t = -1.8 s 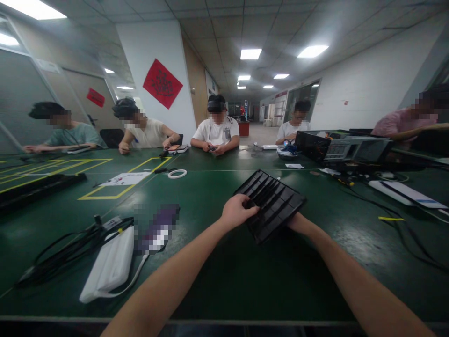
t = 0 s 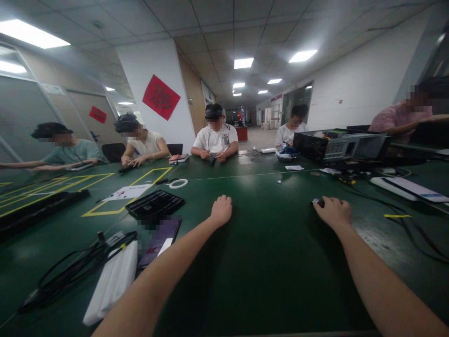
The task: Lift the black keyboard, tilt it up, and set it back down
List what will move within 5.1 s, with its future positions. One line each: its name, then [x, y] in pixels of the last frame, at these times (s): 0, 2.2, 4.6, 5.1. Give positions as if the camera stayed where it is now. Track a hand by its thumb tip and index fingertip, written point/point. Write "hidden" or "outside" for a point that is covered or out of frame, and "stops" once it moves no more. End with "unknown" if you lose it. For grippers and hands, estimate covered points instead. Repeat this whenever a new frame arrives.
small black keyboard: [155, 206] [236, 184] [274, 215] [272, 215]
black computer mouse: [319, 203] [279, 203] hidden hidden
left hand: [231, 205]/[231, 204] [229, 190]/[228, 189] [264, 223]/[258, 213] [244, 210]/[243, 205]
right hand: [314, 202]/[322, 199] [277, 210]/[274, 198] unknown

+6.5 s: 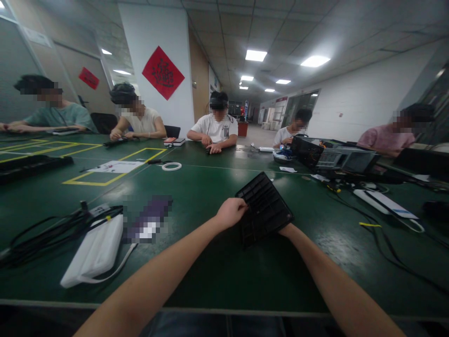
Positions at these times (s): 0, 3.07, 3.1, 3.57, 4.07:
small black keyboard: [263, 208] [146, 182] stops
left hand: [246, 208]/[247, 213] [148, 183]/[140, 185] [148, 183]/[140, 185] [216, 194]/[217, 197] [224, 200]/[221, 200]
right hand: [260, 213]/[253, 206] [301, 207]/[303, 202] stops

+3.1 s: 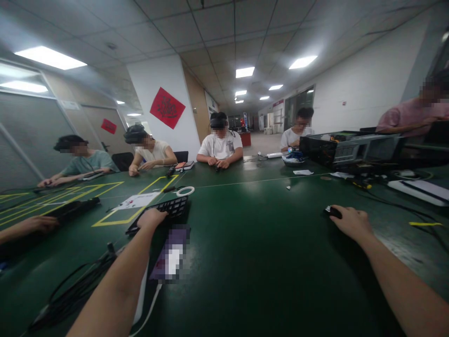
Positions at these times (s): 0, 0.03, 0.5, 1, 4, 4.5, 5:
small black keyboard: [166, 213] [166, 213] [164, 215] [164, 215] [167, 212] [163, 212] [196, 162]
black computer mouse: [333, 213] [334, 212] [331, 211] [332, 213] [332, 213] [332, 213] [310, 202]
left hand: [168, 213]/[160, 216] [168, 213]/[160, 216] [235, 214]/[235, 216] [244, 219]/[240, 219] [164, 214]/[162, 213] [157, 218]/[150, 218] [200, 182]/[197, 186]
right hand: [332, 213]/[332, 207] [332, 213]/[332, 207] [330, 214]/[330, 206] [329, 214]/[331, 206] [331, 213]/[331, 207] [330, 213]/[331, 207] [307, 206]/[303, 197]

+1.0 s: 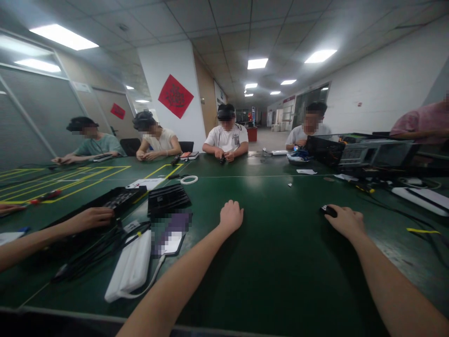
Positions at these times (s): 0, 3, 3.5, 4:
small black keyboard: [168, 199] [170, 196] [167, 196] [201, 150]
black computer mouse: [329, 212] [329, 211] [329, 211] [309, 198]
left hand: [243, 209]/[239, 209] [168, 198]/[166, 196] [161, 201]/[155, 200] [204, 170]/[200, 174]
right hand: [326, 212]/[329, 205] [328, 211]/[330, 206] [328, 211]/[329, 205] [305, 202]/[302, 193]

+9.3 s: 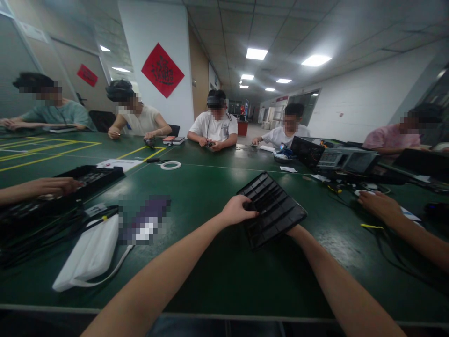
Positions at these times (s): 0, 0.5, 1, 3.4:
small black keyboard: [271, 208] [176, 167] [157, 181] [270, 203]
left hand: [259, 213]/[254, 210] [177, 169]/[167, 172] [163, 177]/[153, 181] [255, 205]/[250, 195]
right hand: [268, 212]/[261, 204] [297, 205]/[299, 197] [296, 207]/[301, 201] [268, 209]/[260, 201]

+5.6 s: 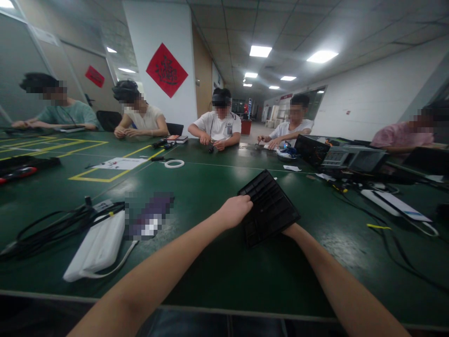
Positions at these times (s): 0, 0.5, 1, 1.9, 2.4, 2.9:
left hand: [248, 209]/[249, 212] [249, 205]/[253, 209] [249, 206]/[248, 211] [250, 207]/[253, 204] [249, 206]/[250, 207] [243, 194]/[242, 196]

